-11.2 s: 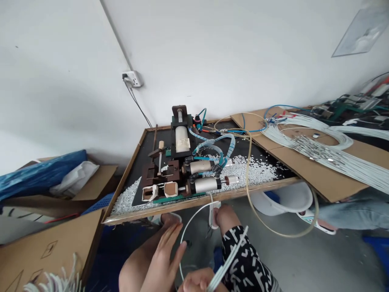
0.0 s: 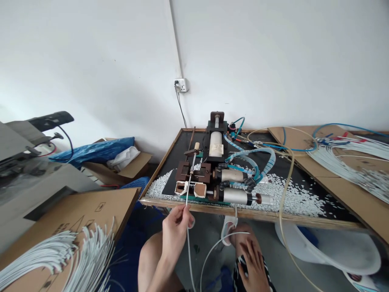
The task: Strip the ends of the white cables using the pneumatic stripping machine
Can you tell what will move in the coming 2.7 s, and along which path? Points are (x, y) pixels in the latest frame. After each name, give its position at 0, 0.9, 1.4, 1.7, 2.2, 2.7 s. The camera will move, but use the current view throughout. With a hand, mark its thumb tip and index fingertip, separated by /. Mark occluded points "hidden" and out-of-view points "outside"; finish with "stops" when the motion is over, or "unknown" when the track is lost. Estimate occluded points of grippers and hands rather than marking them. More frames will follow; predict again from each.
white cable: (188, 235) (189, 242) (219, 250) hidden hidden hidden
left hand: (190, 206)/(192, 212) (192, 225)/(193, 224) (229, 253)/(226, 248) (216, 258)/(215, 253) outside outside
right hand: (241, 256)/(240, 242) (245, 256)/(241, 242) (247, 256)/(242, 242) (248, 258)/(245, 247) outside outside

